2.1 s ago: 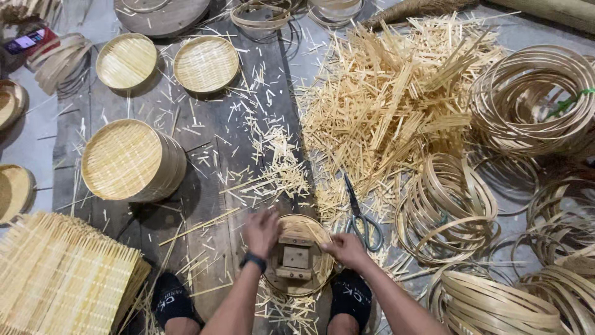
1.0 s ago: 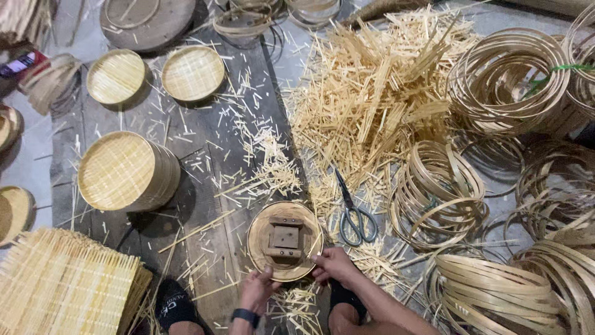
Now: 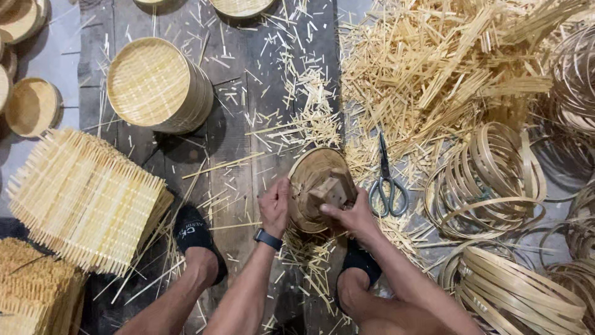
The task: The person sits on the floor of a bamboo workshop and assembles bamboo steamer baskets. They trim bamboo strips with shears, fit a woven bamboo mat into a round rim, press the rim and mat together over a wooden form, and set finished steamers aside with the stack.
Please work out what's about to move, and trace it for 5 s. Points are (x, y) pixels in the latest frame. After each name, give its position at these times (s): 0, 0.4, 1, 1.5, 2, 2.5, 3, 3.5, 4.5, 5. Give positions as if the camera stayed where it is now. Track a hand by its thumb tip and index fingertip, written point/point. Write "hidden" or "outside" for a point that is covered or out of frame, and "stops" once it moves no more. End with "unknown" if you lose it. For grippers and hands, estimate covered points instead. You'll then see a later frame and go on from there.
round wooden form with handle: (324, 191) (322, 193) (329, 199) (377, 195) (347, 218) (357, 213) (351, 208) (308, 173) hidden hidden
round woven bamboo steamer tray: (316, 186) (312, 190) (315, 189) (281, 178) (281, 163) (140, 63) (140, 76) stops
woven bamboo mat: (86, 200) (86, 200) (86, 200) (86, 200) (86, 200) (86, 200) (86, 200) (86, 200) (290, 184) (298, 183)
left hand: (284, 183)/(285, 177) (284, 195)/(285, 180) (295, 173)/(297, 168) (284, 176)/(276, 163) (269, 203)/(284, 191) (172, 112)/(172, 103) (181, 116)/(171, 98) (261, 170)/(242, 154) (293, 232)/(308, 213) (263, 189)/(259, 183)
right hand: (326, 209)/(352, 188) (318, 215)/(353, 180) (327, 215)/(358, 179) (400, 203)/(388, 189) (370, 217)/(357, 210) (376, 195)/(358, 191) (369, 180)/(349, 179) (340, 181)/(339, 185) (351, 179)/(344, 179) (341, 187)/(347, 185)

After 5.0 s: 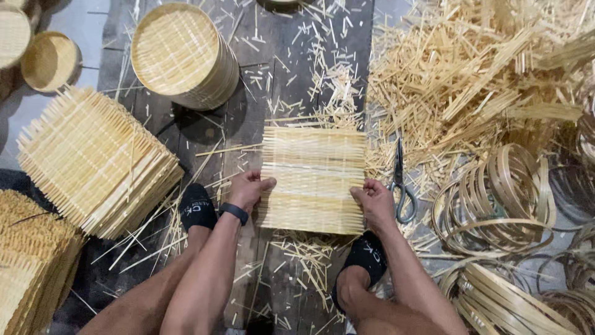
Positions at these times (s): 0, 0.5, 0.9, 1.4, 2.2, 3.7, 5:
round bamboo rim: hidden hidden (548, 206) outside (391, 175) (315, 175) (317, 180)
left hand: (273, 180)/(270, 174) (263, 191)/(252, 183) (241, 175)/(223, 164) (310, 174)/(305, 153) (353, 269)/(356, 250) (257, 159)/(264, 162) (277, 175)/(274, 170)
right hand: (352, 190)/(358, 189) (357, 198)/(366, 189) (531, 226)/(540, 226) outside (472, 122)/(433, 125) (366, 167)/(366, 163) (358, 176)/(363, 172)

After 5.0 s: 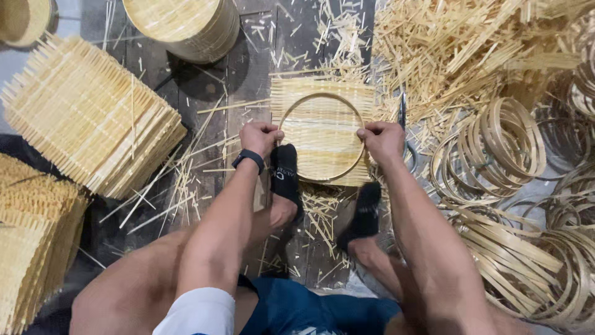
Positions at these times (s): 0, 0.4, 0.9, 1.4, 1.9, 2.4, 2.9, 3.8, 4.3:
woven bamboo mat: (322, 132) (322, 132) (333, 127) (325, 140) (323, 138) (316, 137) (328, 134) (323, 128) (325, 138)
large metal shears: (403, 126) (403, 126) (403, 126) (403, 126) (403, 126) (403, 126) (403, 126) (400, 149) (406, 132)
left hand: (281, 132)/(277, 128) (288, 125)/(281, 118) (328, 96)/(327, 97) (329, 96)/(322, 105) (328, 92)/(319, 97) (286, 110)/(284, 112) (330, 101)/(324, 89) (335, 154)/(324, 125) (332, 166)/(309, 117)
right hand: (361, 132)/(366, 128) (357, 134)/(363, 131) (299, 180)/(304, 148) (341, 108)/(338, 114) (339, 93)/(341, 105) (292, 90)/(308, 94) (422, 141)/(434, 131) (389, 166)/(393, 162) (383, 158)/(385, 159)

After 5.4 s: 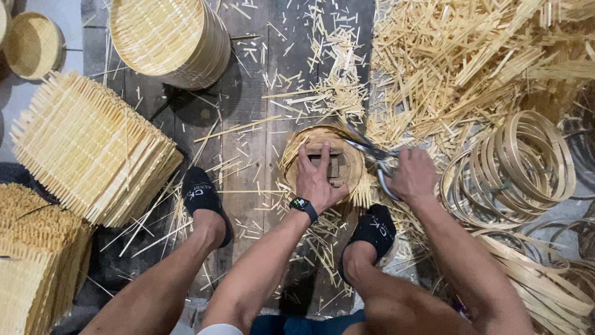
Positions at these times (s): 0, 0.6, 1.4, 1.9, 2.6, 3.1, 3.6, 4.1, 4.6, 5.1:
large metal shears: (377, 155) (381, 156) (383, 158) (367, 153) (370, 151) (366, 151) (369, 151) (378, 168) (377, 156) (374, 155)
left hand: (346, 187)/(326, 140) (324, 198)/(338, 152) (342, 190)/(334, 151) (324, 201)/(339, 168) (343, 190)/(327, 149) (331, 197)/(333, 155) (348, 173)/(319, 144) (340, 163)/(302, 151) (346, 165)/(310, 149) (351, 185)/(332, 150)
right hand: (385, 170)/(406, 160) (388, 166)/(402, 159) (388, 163)/(402, 156) (381, 167)/(399, 158) (377, 160)/(400, 151) (386, 159)/(398, 155) (382, 160)/(393, 152) (380, 180)/(404, 173) (384, 170)/(403, 159) (378, 171)/(401, 158)

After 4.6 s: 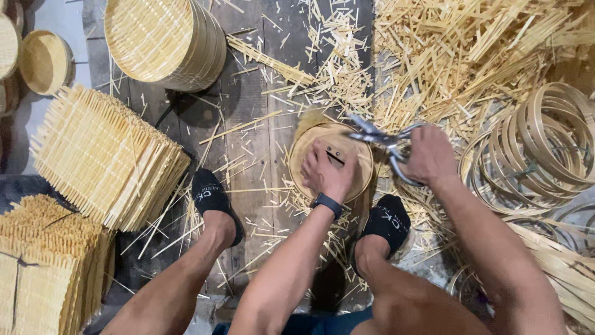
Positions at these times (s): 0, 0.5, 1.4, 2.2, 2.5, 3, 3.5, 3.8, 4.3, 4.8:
round wooden form with handle: (332, 163) (337, 166) (330, 171) (342, 175) (341, 174) (341, 174) (341, 157) (340, 161) (335, 158) (355, 147)
woven bamboo mat: (332, 163) (337, 166) (330, 171) (342, 175) (341, 174) (340, 174) (340, 161) (340, 162) (335, 160) (348, 134)
round bamboo rim: (332, 163) (337, 166) (330, 171) (342, 175) (341, 174) (340, 174) (340, 161) (340, 162) (335, 160) (348, 134)
large metal shears: (389, 142) (384, 142) (367, 141) (421, 130) stops
left hand: (355, 154)/(317, 140) (361, 175)/(339, 140) (339, 203)/(353, 167) (358, 131)/(349, 130) (355, 132)/(345, 128) (313, 150)/(306, 150) (300, 160)/(312, 164) (314, 177)/(318, 175) (322, 182)/(325, 177) (342, 149)/(333, 130)
right hand: (397, 156)/(418, 144) (390, 158)/(415, 143) (384, 149)/(400, 137) (368, 152)/(373, 159) (368, 153)/(375, 159) (376, 164)/(377, 162) (376, 169)/(370, 173) (370, 171)/(367, 174) (363, 178)/(361, 183) (354, 162)/(369, 140)

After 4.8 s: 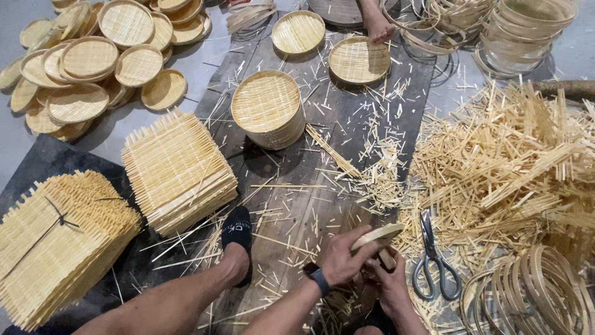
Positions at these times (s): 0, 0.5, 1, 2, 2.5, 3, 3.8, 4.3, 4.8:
round wooden form with handle: (378, 249) (372, 243) (388, 255) (362, 283) (361, 271) (360, 260) (363, 257) (359, 251) (350, 255)
woven bamboo mat: (375, 236) (370, 230) (327, 220) (350, 235) (352, 233) (355, 199) (265, 100) stops
round bamboo rim: (375, 236) (370, 230) (327, 220) (350, 235) (352, 233) (355, 199) (265, 100) stops
left hand: (373, 246)/(367, 228) (364, 228)/(362, 219) (301, 196)/(307, 193) (312, 200)/(319, 206) (393, 271)/(378, 238) (330, 224)/(336, 219) (268, 141)/(269, 138) (234, 193)/(212, 147) (196, 203)/(182, 201)
right hand: (372, 263)/(387, 249) (366, 253)/(382, 246) (398, 274)/(402, 252) (392, 260)/(393, 255) (385, 284)/(382, 282) (380, 283)/(381, 280) (382, 286)/(386, 277) (380, 283)/(381, 276) (379, 290)/(379, 285)

